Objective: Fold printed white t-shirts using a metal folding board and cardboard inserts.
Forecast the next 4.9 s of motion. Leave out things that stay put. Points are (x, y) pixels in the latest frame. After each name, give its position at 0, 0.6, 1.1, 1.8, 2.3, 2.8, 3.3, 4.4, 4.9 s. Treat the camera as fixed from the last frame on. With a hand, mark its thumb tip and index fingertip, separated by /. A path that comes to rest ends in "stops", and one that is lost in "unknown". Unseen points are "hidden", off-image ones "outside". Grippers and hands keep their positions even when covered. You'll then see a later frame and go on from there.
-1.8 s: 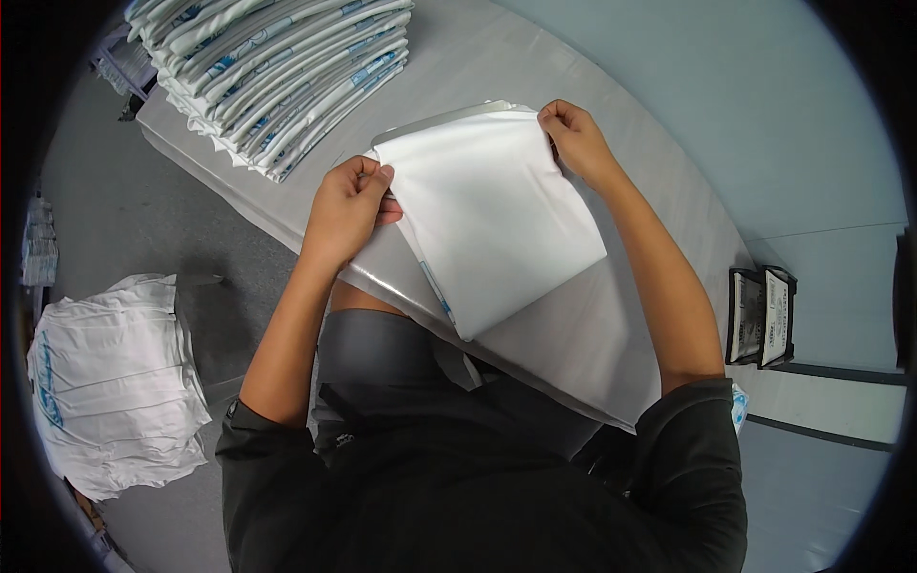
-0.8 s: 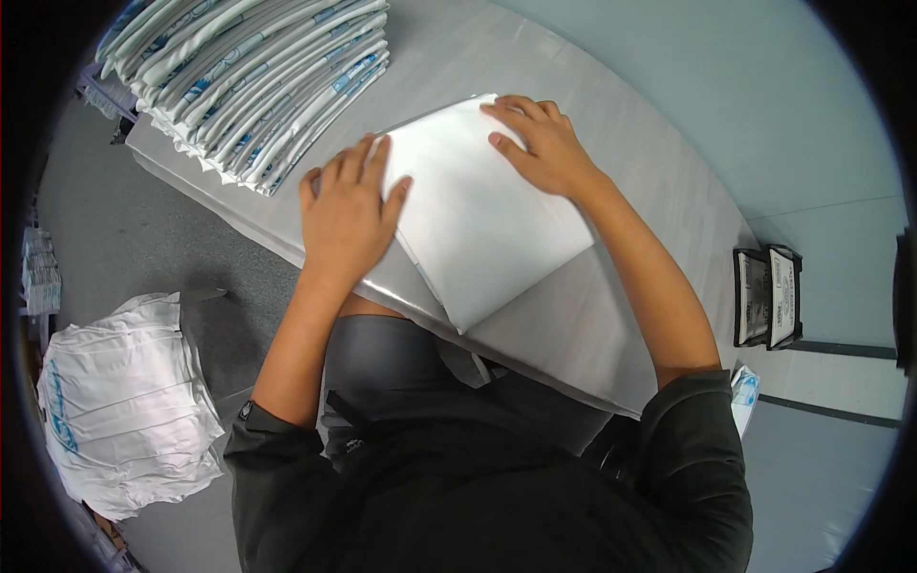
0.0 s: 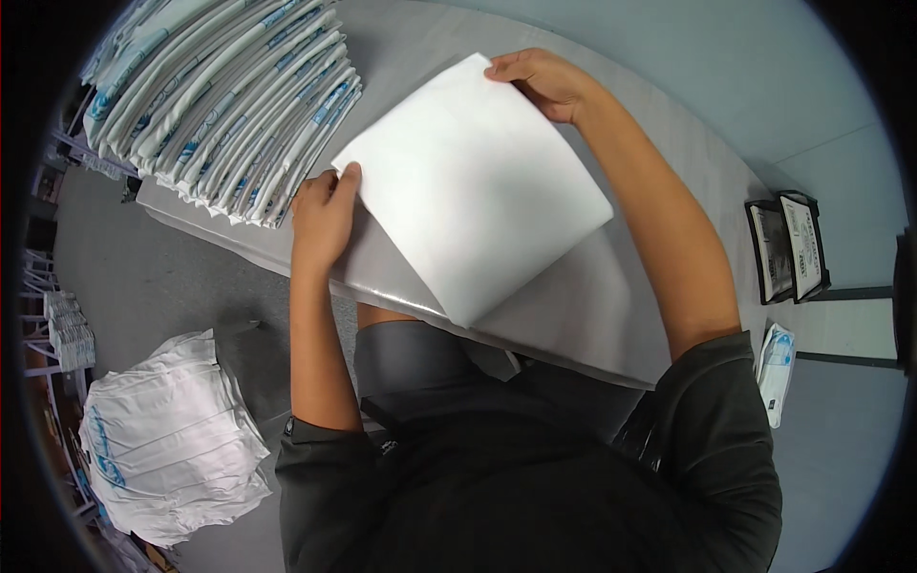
folded white t-shirt with blue print: (473, 186) (548, 165) (532, 210) (537, 209) (541, 214) (540, 222) (536, 223) (529, 220) (539, 220)
metal folding board: hidden (567, 230) (557, 298) (558, 296) (552, 311) (544, 319) stops
left hand: (352, 170)/(337, 178) (439, 237)/(455, 187) (474, 273)/(456, 265) (467, 272)/(450, 253) (459, 289)/(457, 271) (449, 296)/(461, 284) (434, 291)/(417, 303) (475, 118)/(468, 124) (443, 235)/(440, 239)
right hand: (482, 72)/(477, 80) (660, 238)/(646, 213) (634, 273)/(621, 265) (623, 270)/(612, 281) (624, 298)/(604, 297) (618, 311)/(598, 313) (606, 336)/(601, 354) (602, 148)/(595, 156) (633, 265)/(629, 280)

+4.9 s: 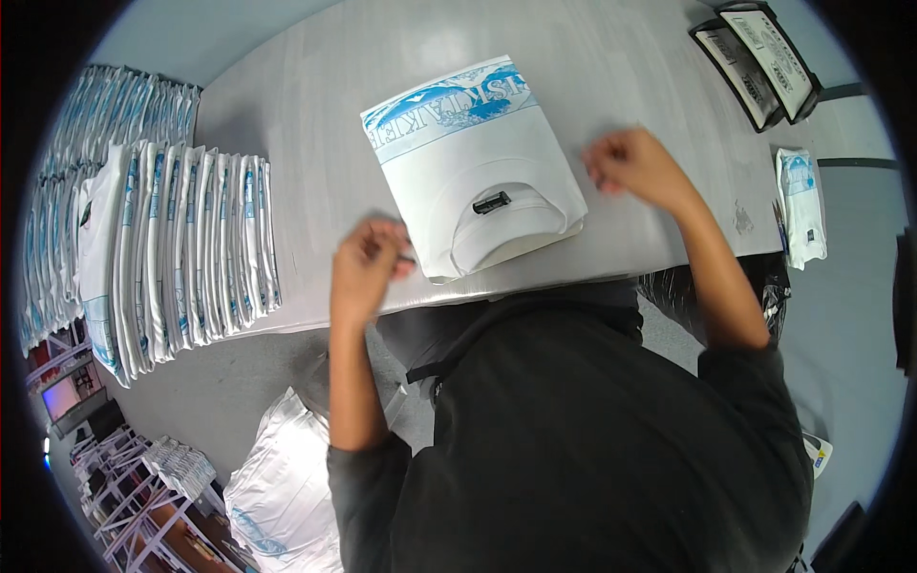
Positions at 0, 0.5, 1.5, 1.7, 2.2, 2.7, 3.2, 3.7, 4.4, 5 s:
folded white t-shirt with blue print: (474, 165) (484, 161) (494, 163) (498, 162) (504, 179) (392, 229) (370, 245) (350, 259) (94, 253) (92, 258)
metal folding board: (521, 248) (559, 224) (686, 261) (735, 213) (742, 218) (742, 218) (742, 218) (742, 218) hidden hidden
left hand: (398, 232)/(400, 233) (481, 277)/(485, 279) (506, 168)/(510, 123) (468, 126)/(465, 84) (410, 191)/(402, 161) (389, 363)/(424, 307) (376, 313)/(374, 310) (326, 336)/(298, 311) (93, 346)/(100, 339) (94, 342)/(100, 332)
right hand: (589, 157)/(595, 171) (609, 180)/(602, 181) (732, 308)/(725, 310) (754, 280)/(743, 286) (610, 201)/(601, 197) (500, 396)/(471, 391) (368, 157)/(370, 132) (371, 142)/(375, 139) (91, 152)/(96, 151) (96, 155)/(95, 152)

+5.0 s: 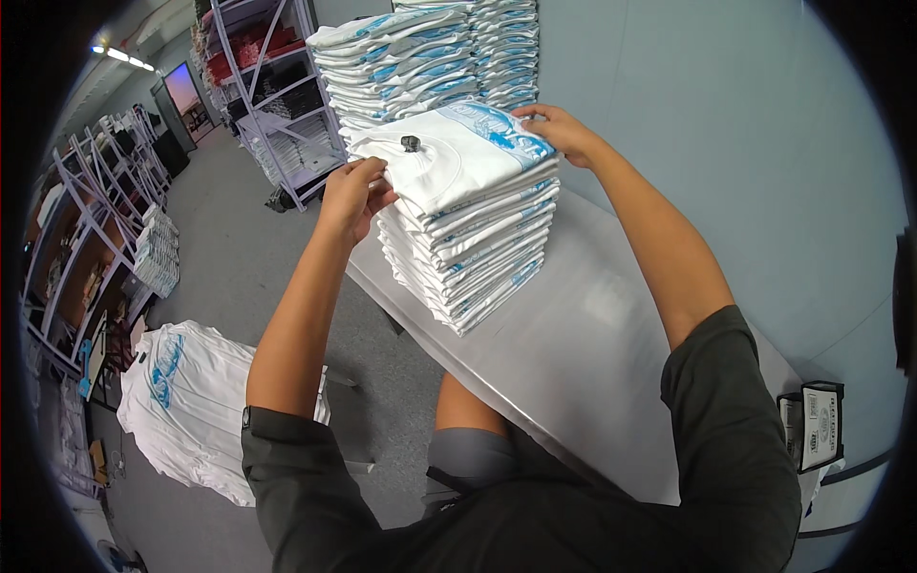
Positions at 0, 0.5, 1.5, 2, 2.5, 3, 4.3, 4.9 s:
white t-shirt with blue wave print: (198, 405) (198, 405) (224, 420) (187, 437) (398, 528) (233, 532) (320, 502) (296, 516)
left hand: (383, 161)/(382, 165) (284, 294)/(280, 294) (288, 433)/(282, 439) (279, 386)/(272, 370) (250, 435)/(274, 399) (297, 380)/(330, 348) (286, 434)/(280, 429) (266, 441)/(259, 435)
right hand: (518, 126)/(510, 119) (668, 244)/(661, 232) (758, 448)/(767, 449) (524, 392)/(511, 374) (406, 333)/(383, 377) (323, 337)/(305, 284) (476, 330)/(469, 327) (450, 344)/(456, 334)

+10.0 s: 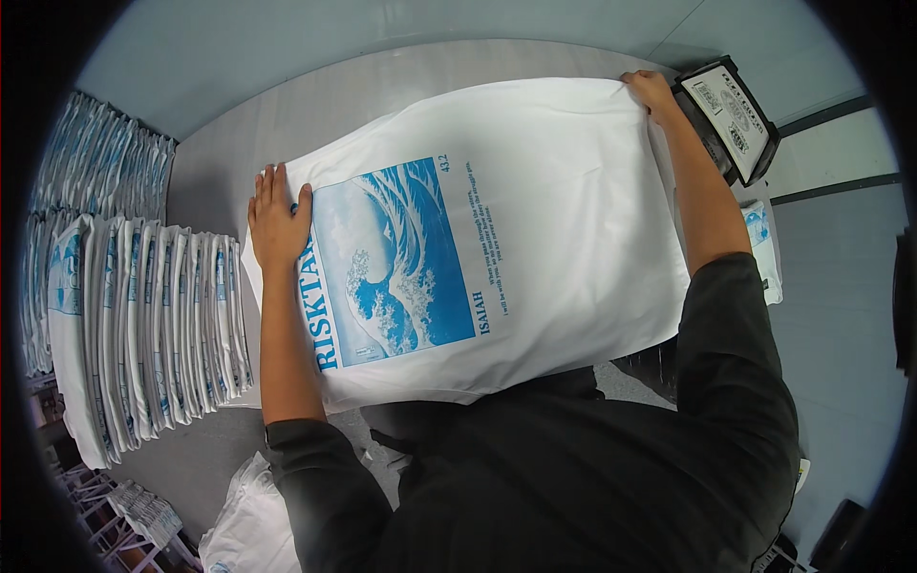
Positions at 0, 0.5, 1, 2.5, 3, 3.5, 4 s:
metal folding board: hidden hidden (713, 249) (697, 260) (710, 262) (744, 281) (747, 330)
white t-shirt with blue wave print: (484, 241) (478, 249) (477, 253) (480, 281) stops
thank-you cardboard insert: (731, 115) (731, 115) (731, 115) (731, 115) (733, 126) (753, 138) (554, 196)
left hand: (304, 188)/(278, 165) (304, 187)/(279, 163) (309, 212)/(289, 182) (662, 189)/(672, 165) (708, 154)/(712, 142) (724, 133)/(723, 126) (423, 215)/(430, 209)
right hand: (621, 77)/(625, 81) (588, 104)/(597, 86) (591, 158)/(605, 128) (693, 298)/(724, 297) (721, 287)/(749, 286) (770, 304)/(778, 313) (772, 321)/(762, 310)

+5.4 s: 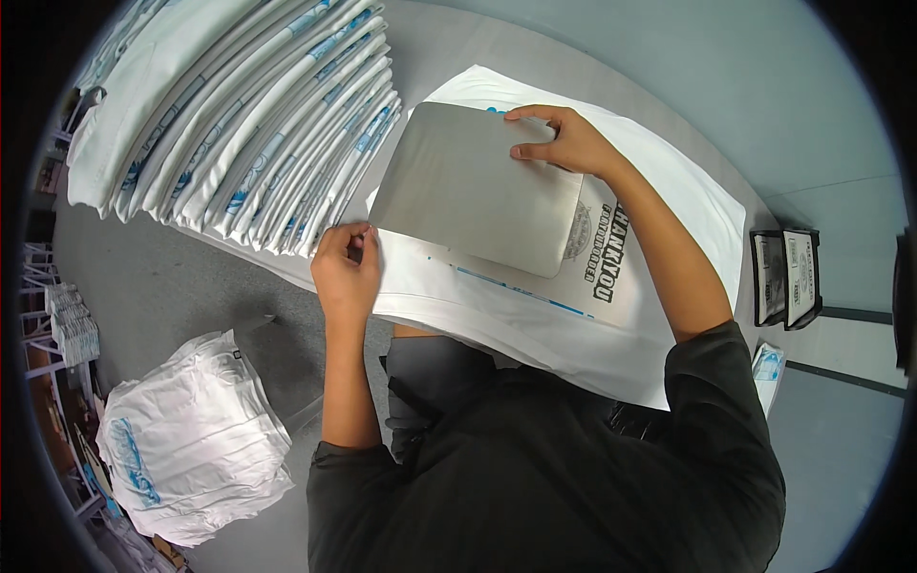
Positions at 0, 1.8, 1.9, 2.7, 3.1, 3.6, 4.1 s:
white t-shirt with blue wave print: (587, 294) (587, 294) (587, 294) (587, 294) (587, 294) (587, 294) (601, 280)
thank-you cardboard insert: (590, 246) (569, 246) (565, 249) (556, 250) (560, 249) (580, 235) (580, 235)
left hand: (370, 232)/(365, 229) (429, 204)/(426, 157) (430, 204)/(426, 157) (440, 261)/(448, 175) (454, 246)/(458, 172) (369, 264)/(353, 267) (361, 275)/(355, 288)
right hand: (515, 153)/(511, 123) (566, 224)/(571, 187) (566, 224)/(572, 187) (564, 213)/(571, 176) (566, 213)/(581, 177) (708, 389)/(716, 389) (695, 404)/(693, 399)

